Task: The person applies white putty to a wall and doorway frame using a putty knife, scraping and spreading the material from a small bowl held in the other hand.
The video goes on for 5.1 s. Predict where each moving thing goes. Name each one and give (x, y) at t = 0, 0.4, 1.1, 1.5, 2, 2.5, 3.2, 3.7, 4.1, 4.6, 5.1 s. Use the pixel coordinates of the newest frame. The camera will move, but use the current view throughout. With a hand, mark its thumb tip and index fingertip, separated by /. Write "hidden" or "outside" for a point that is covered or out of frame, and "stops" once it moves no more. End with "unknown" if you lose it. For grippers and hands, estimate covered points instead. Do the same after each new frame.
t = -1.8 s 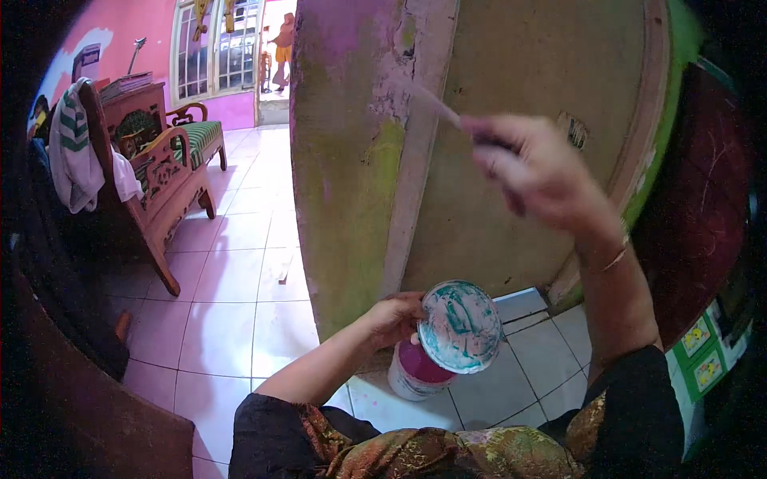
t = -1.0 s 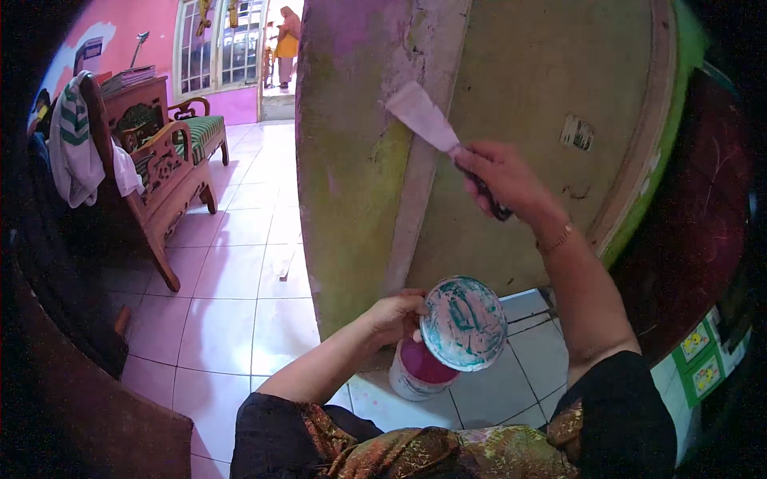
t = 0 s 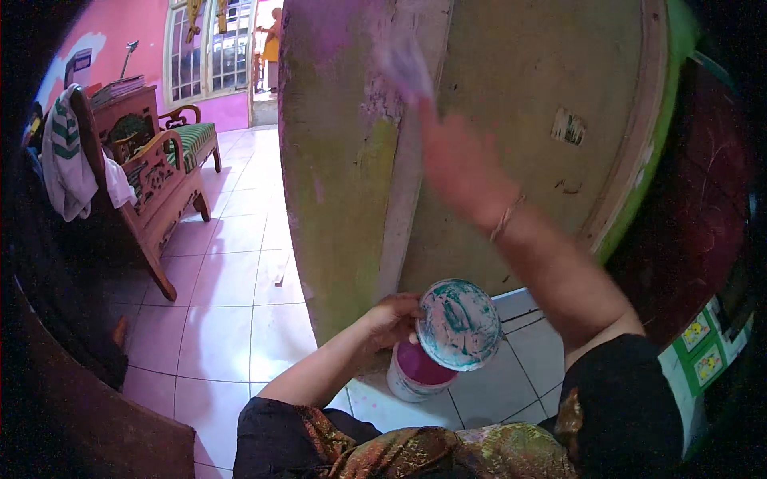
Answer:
putty knife with black handle: (421, 93) (457, 64) (441, 151) (452, 98) (458, 100) (452, 102) (425, 148) (450, 85) (460, 61) (437, 191) (443, 236)
round teal lid smeared with putty: (459, 325) (470, 336) (465, 333) (462, 327) (466, 328) (462, 324) (469, 319) (464, 326) (470, 330) (464, 339) (461, 340)
left hand: (418, 310)/(431, 305) (432, 321)/(445, 314) (427, 320)/(441, 313) (427, 316)/(441, 310) (429, 315)/(440, 310) (425, 311)/(437, 308) (437, 305)/(447, 302) (428, 312)/(438, 308) (432, 315)/(444, 311) (434, 321)/(445, 316) (427, 321)/(439, 318)
right hand: (433, 148)/(424, 119) (465, 127)/(450, 88) (466, 191)/(450, 155) (479, 146)/(460, 108) (468, 113)/(461, 125) (465, 111)/(454, 128) (451, 191)/(446, 172) (462, 135)/(443, 99) (473, 125)/(451, 74) (466, 228)/(454, 203) (458, 266)/(443, 229)

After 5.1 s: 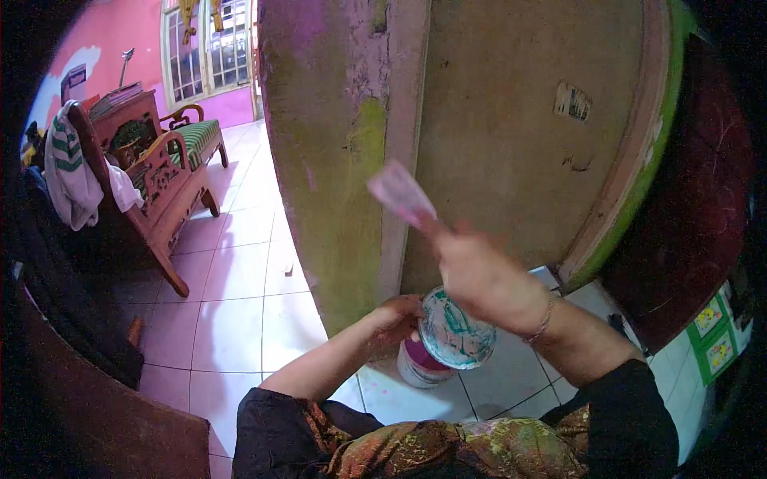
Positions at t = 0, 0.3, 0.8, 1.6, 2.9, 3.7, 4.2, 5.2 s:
putty knife with black handle: (423, 219) (391, 156) (363, 126) (383, 198) (554, 215) (665, 266) (691, 273) (673, 271)
round teal lid smeared with putty: (458, 328) (462, 319) (466, 315) (478, 321) (499, 295) (627, 260) (663, 262) (647, 258)
left hand: (422, 308)/(435, 305) (427, 302)/(441, 298) (430, 293)/(439, 292) (445, 305)/(452, 303) (477, 282)/(479, 281) (627, 247)/(620, 249) (661, 257)/(658, 255) (640, 255)/(639, 251)
right hand: (441, 251)/(424, 211) (432, 192)/(403, 147) (386, 106)/(385, 92) (411, 193)/(416, 178) (567, 247)/(557, 219) (668, 277)/(667, 269) (690, 282)/(691, 277) (674, 279)/(672, 275)

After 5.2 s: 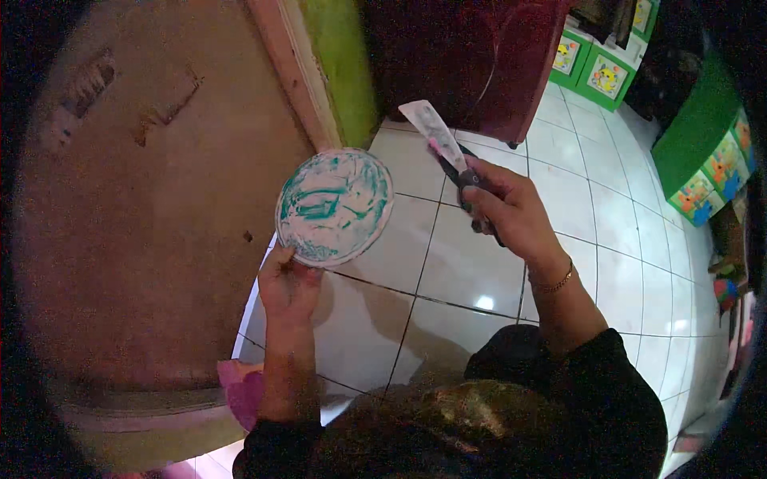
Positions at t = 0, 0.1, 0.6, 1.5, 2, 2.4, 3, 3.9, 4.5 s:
putty knife with black handle: (457, 163) (450, 164) (420, 127) (279, 202) (244, 389) hidden hidden hidden hidden
round teal lid smeared with putty: (334, 207) (325, 213) (302, 191) (234, 246) (207, 384) outside hidden hidden hidden
left hand: (288, 250)/(294, 218) (277, 255)/(282, 223) (251, 231)/(262, 203) (205, 286)/(212, 252) (188, 414)/(180, 378) outside unknown
right hand: (471, 192)/(463, 170) (461, 192)/(453, 169) (437, 149)/(431, 139) (338, 244)/(318, 200) (291, 397)/(259, 378) unknown

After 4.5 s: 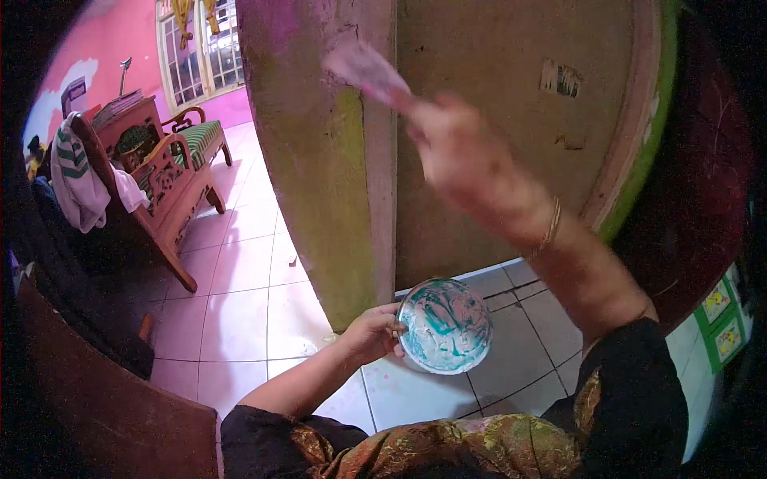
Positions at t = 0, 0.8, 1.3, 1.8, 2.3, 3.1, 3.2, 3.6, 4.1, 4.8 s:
putty knife with black handle: (393, 93) (391, 60) (378, 24) outside (362, 32) (361, 106) (362, 37) (385, 152) (340, 82) (340, 48)
round teal lid smeared with putty: (445, 326) (444, 324) (437, 327) (445, 339) (449, 338) (424, 341) (424, 343) (430, 346) (423, 343) (398, 352)
left hand: (401, 325)/(417, 314) (402, 321)/(419, 312) (396, 322)/(412, 313) (399, 335)/(418, 322) (402, 333)/(419, 325) (380, 337)/(397, 328) (382, 337)/(400, 328) (387, 340)/(404, 330) (379, 338)/(396, 329) (359, 344)/(377, 336)
right hand: (417, 134)/(387, 90) (410, 109)/(394, 88) (395, 73)/(387, 67) (386, 36)/(375, 33) outside (388, 120)/(376, 109) (385, 68)/(368, 47) (399, 186)/(388, 148) (355, 130)/(345, 93) (372, 76)/(347, 51)

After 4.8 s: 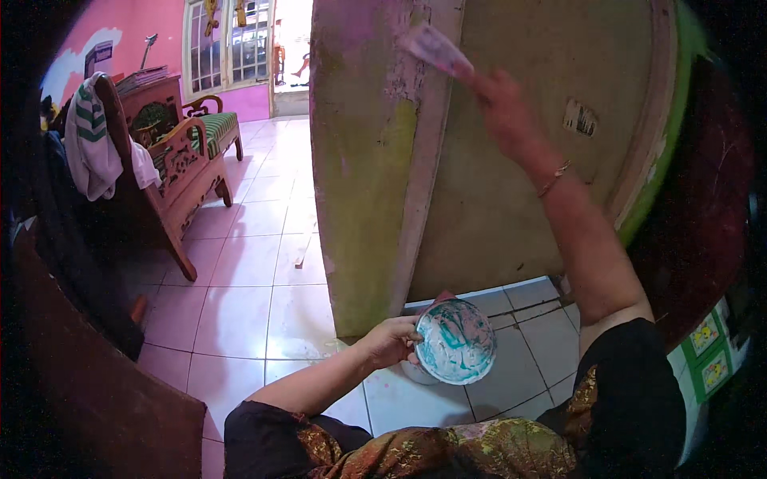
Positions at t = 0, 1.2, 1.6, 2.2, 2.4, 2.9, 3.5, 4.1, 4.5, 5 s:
putty knife with black handle: (459, 68) (469, 88) (473, 71) (468, 33) (434, 133) (433, 97) (430, 72) (485, 203) (461, 140) (441, 108)
round teal lid smeared with putty: (455, 341) (457, 331) (446, 326) (454, 318) (455, 316) (447, 318) (444, 315) (418, 327) stops
left hand: (421, 333)/(435, 327) (421, 324)/(435, 318) (413, 322)/(424, 317) (422, 310)/(429, 309) (423, 309)/(429, 308) (413, 311)/(420, 308) (413, 311)/(425, 306) (385, 322)/(394, 316) stops
right hand: (481, 99)/(465, 72) (480, 92)/(478, 102) (478, 79)/(477, 86) (481, 80)/(476, 59) (455, 157)/(448, 134) (449, 135)/(439, 107) (441, 110)/(434, 100) (521, 212)/(503, 198) (503, 120)/(499, 115) (440, 28)/(461, 45)

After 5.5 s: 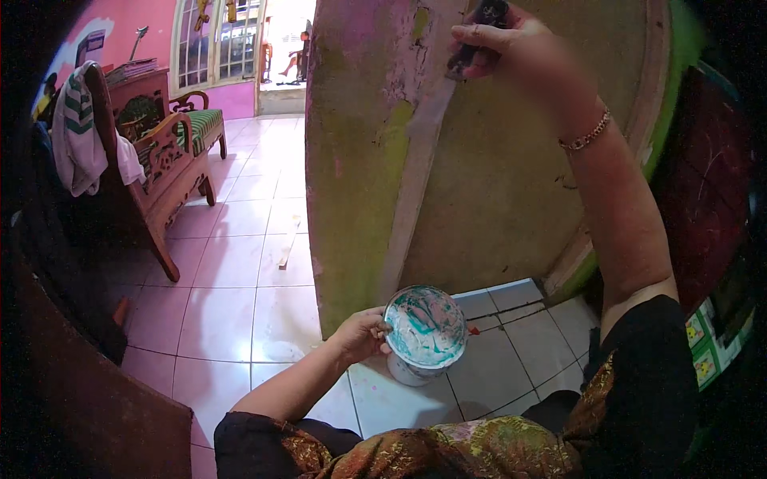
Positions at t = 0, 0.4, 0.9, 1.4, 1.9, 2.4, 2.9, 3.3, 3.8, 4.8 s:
putty knife with black handle: (451, 77) (436, 48) (418, 17) outside (473, 85) (528, 41) (578, 7) (489, 58) (517, 64) (489, 115)
round teal lid smeared with putty: (424, 327) (434, 327) (425, 328) (420, 335) (441, 345) (441, 345) (458, 344) (456, 335) (466, 331) (457, 342)
left hand: (391, 324)/(402, 316) (397, 323)/(409, 316) (386, 325)/(398, 319) (382, 332)/(392, 324) (403, 341)/(415, 331) (404, 342)/(416, 333) (418, 341)/(427, 332) (417, 335)/(428, 326) (429, 329)/(440, 320) (427, 336)/(438, 330)
right hand: (473, 27)/(473, 27) outside outside outside (488, 90)/(489, 69) outside (581, 42)/(584, 22) (499, 105)/(497, 92) (508, 85)/(506, 69) (483, 129)/(479, 117)

